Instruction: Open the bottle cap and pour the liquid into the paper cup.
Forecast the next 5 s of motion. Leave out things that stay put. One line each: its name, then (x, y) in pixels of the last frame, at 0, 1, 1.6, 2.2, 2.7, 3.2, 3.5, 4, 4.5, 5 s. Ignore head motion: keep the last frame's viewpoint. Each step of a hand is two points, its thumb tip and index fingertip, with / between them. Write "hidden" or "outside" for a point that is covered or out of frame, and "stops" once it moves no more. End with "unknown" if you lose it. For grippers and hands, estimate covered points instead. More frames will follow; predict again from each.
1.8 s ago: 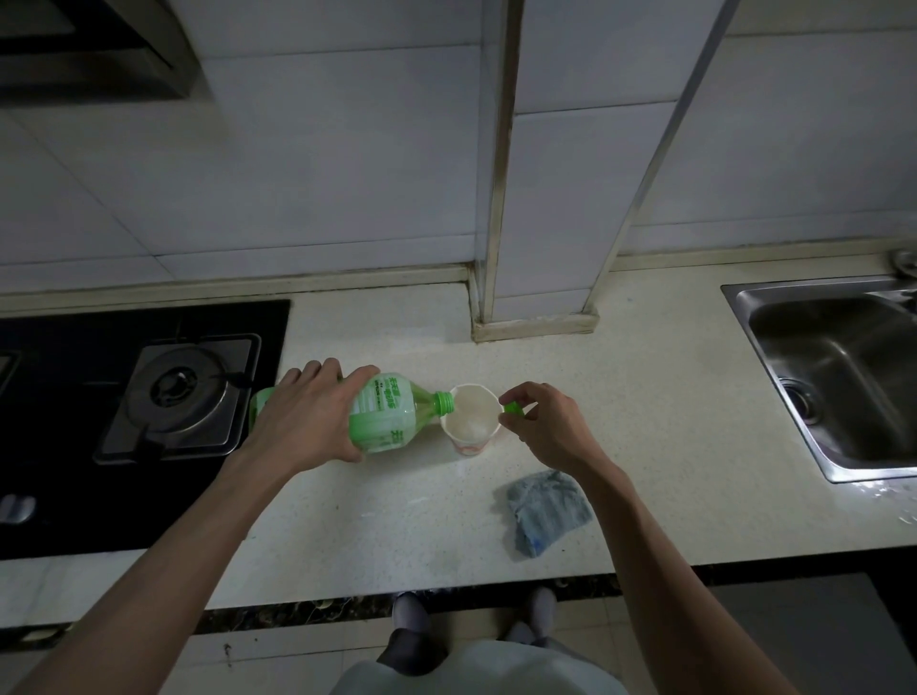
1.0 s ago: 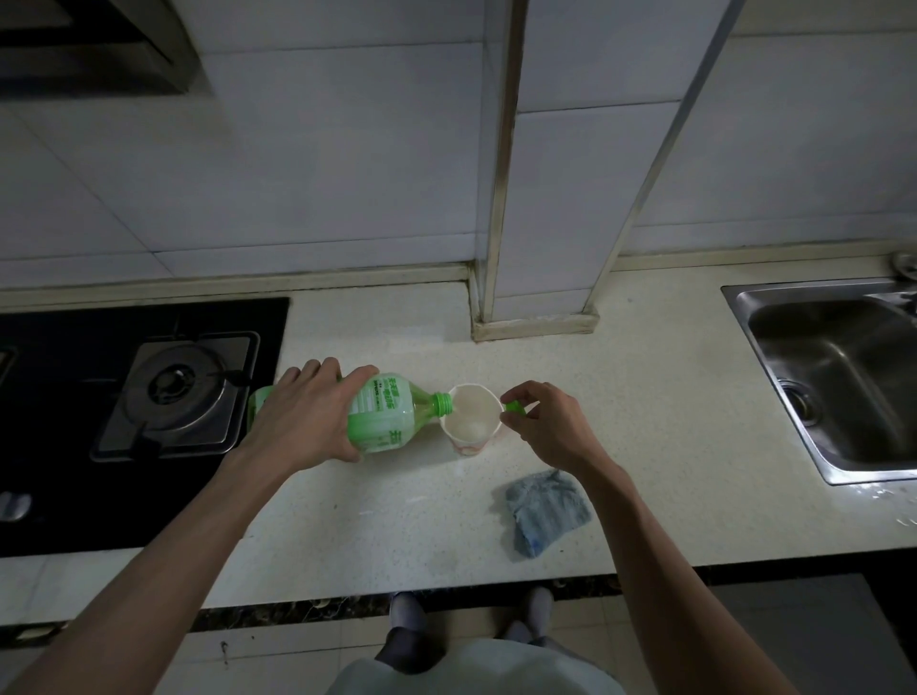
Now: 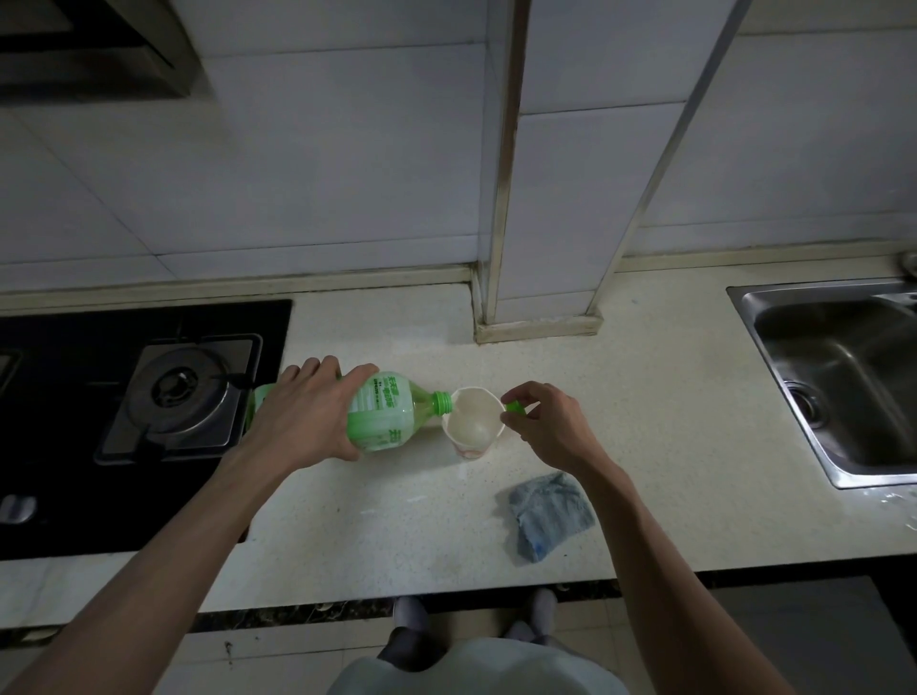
green plastic drink bottle: (351, 410) (351, 408) (380, 431) (365, 445) (353, 453) (336, 448) (309, 448) (290, 445) (277, 445) (299, 460)
green bottle cap: (514, 408) (514, 408) (496, 370) (455, 375) (446, 379) (427, 376) (399, 378) (373, 374) (371, 370) (396, 391)
left hand: (365, 455)/(374, 361) (365, 451)/(376, 358) (398, 469)/(384, 374) (382, 481)/(385, 393) (369, 490)/(380, 400) (355, 485)/(357, 386) (327, 487)/(332, 387) (307, 485)/(311, 382) (289, 487)/(307, 390) (311, 505)/(331, 404)
right hand: (504, 413)/(504, 400) (502, 412)/(503, 399) (496, 374)/(497, 357) (464, 388)/(445, 358) (422, 348)/(448, 379) (425, 335)/(408, 364) (397, 358)/(402, 386) (362, 349)/(375, 373) (390, 373)/(359, 352) (376, 369)/(411, 395)

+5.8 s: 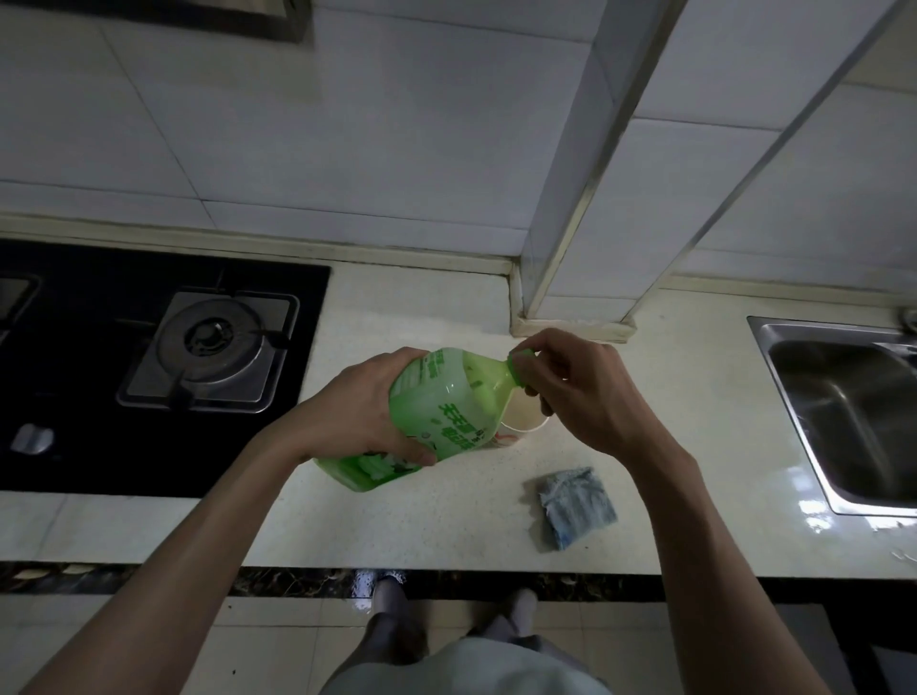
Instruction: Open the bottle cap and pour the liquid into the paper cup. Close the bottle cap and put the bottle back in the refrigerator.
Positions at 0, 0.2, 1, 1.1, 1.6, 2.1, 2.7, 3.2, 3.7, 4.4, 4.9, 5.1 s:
green plastic drink bottle: (420, 416) (423, 413) (450, 388) (452, 391) (432, 391) (401, 398) (387, 381) (401, 389) (422, 409) (449, 437) outside outside
green bottle cap: (521, 368) (529, 369) (549, 336) (557, 348) (526, 344) hidden hidden hidden hidden (437, 322) outside outside
left hand: (435, 462)/(443, 362) (438, 461)/(447, 361) (467, 434)/(466, 333) (467, 437)/(466, 335) (444, 435)/(446, 336) (404, 448)/(423, 350) (394, 443)/(391, 333) (409, 445)/(402, 339) (439, 459)/(430, 354) (497, 456)/(396, 403) outside outside
right hand: (519, 351)/(516, 364) (522, 356)/(524, 375) (556, 328)/(544, 326) (558, 314)/(559, 362) (524, 330)/(528, 346) (485, 312)/(516, 367) (476, 313)/(497, 365) (490, 323)/(505, 375) (512, 324)/(535, 375) (509, 357)/(483, 363) (200, 684)/(146, 681) outside

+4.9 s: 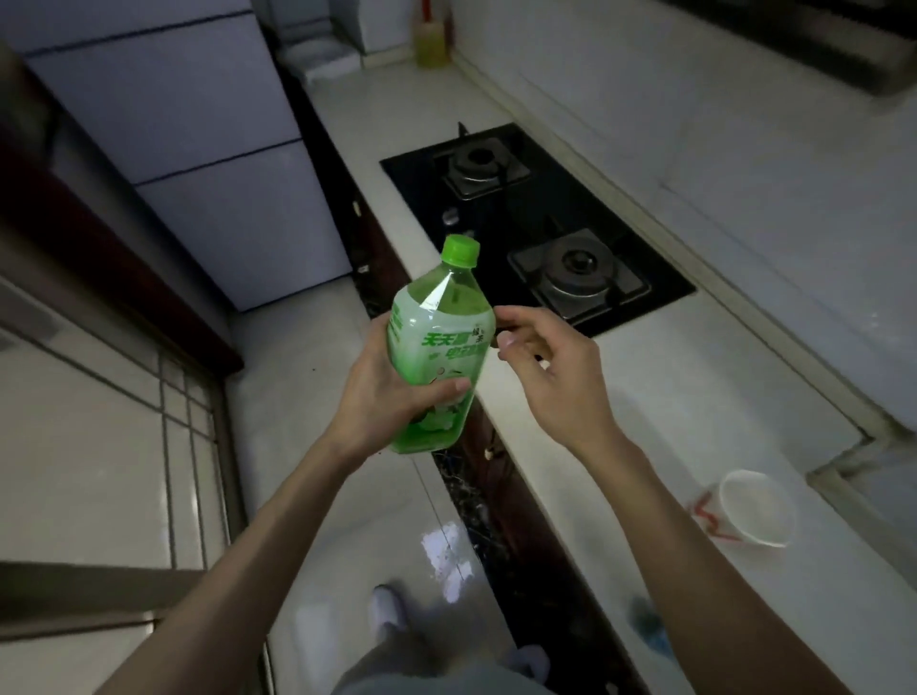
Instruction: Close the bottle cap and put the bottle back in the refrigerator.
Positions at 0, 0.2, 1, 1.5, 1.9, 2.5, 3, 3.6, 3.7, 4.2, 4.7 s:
green plastic drink bottle: (438, 354) (317, 335) (110, 224) (81, 125) (56, 94) outside outside outside outside outside outside
green bottle cap: (460, 251) (318, 235) (76, 137) (40, 44) (8, 15) outside outside outside outside outside outside
upper refrigerator door: (122, 14) (122, 14) (122, 14) (122, 14) (122, 14) (122, 14) (122, 14) outside outside outside outside
left hand: (469, 385)/(412, 315) (344, 358)/(295, 310) (136, 233)/(81, 212) (115, 133)/(50, 116) (86, 99)/(21, 83) (11, 40)/outside (17, 31)/outside (10, 11)/outside (11, 13)/outside (12, 14)/outside outside
right hand: (505, 336)/(494, 313) (367, 311)/(357, 289) (148, 190)/(132, 172) (116, 98)/(101, 78) (82, 65)/(68, 47) (18, 14)/(1, 5) outside outside outside outside outside

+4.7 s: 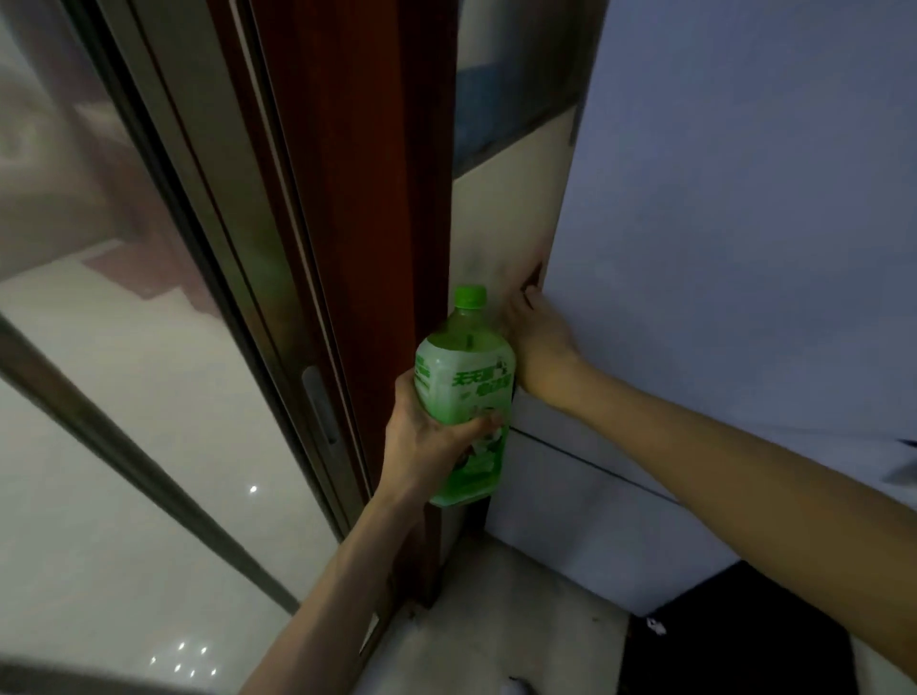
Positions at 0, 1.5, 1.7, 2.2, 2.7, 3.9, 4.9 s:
green plastic drink bottle: (464, 404) (776, 658) (848, 690) outside (894, 317) outside outside
green bottle cap: (471, 297) (881, 513) outside outside outside outside outside
upper refrigerator door: (745, 229) outside stops
left hand: (500, 422)/(432, 370) outside/(724, 560) outside/(785, 581) outside (881, 375)/(864, 256) outside outside
right hand: (502, 334)/(500, 300) outside/(904, 659) outside outside outside outside outside

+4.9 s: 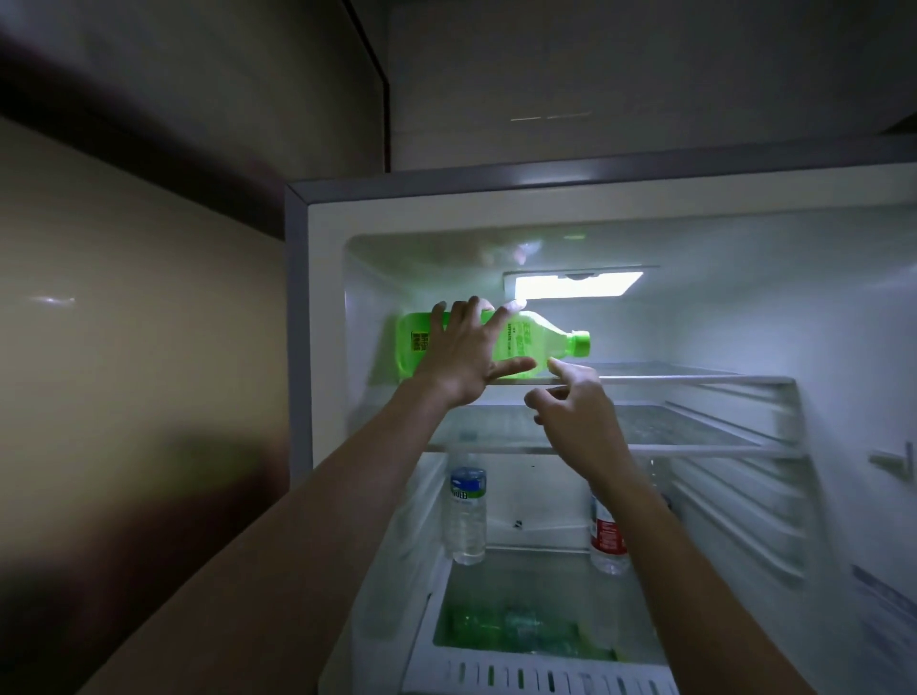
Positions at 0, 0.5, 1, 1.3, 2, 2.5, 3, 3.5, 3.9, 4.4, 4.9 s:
green bottle cap: (579, 344) (576, 347) (588, 363) (588, 363) hidden hidden hidden hidden hidden hidden hidden
left hand: (531, 354)/(516, 299) (513, 352)/(497, 293) (540, 621)/(527, 620) outside unknown
right hand: (529, 391)/(549, 356) (555, 402)/(548, 382) (607, 594)/(593, 601) outside unknown

